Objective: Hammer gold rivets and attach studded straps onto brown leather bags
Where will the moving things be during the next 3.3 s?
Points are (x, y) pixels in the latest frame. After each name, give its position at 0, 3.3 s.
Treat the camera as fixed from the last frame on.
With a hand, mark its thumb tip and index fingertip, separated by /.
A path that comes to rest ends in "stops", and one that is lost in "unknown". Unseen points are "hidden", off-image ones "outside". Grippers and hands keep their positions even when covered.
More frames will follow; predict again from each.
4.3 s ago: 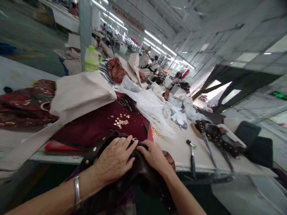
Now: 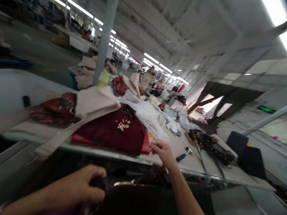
right hand: (151, 147)/(150, 148) (122, 131)/(121, 131)

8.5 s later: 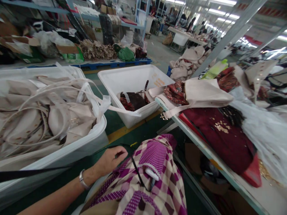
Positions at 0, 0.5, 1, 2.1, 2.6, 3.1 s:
left hand: (128, 156)/(128, 157) (151, 179)/(146, 167) (149, 159)/(147, 155) (134, 133)/(133, 138) (109, 118)/(112, 125) unknown

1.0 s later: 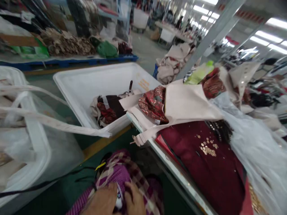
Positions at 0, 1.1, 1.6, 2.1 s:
left hand: (115, 207)/(116, 194) (72, 192)/(76, 195) (23, 171)/(33, 180) unknown
right hand: (126, 193)/(124, 182) (99, 162)/(96, 158) (84, 152)/(81, 152) (93, 108)/(95, 108)

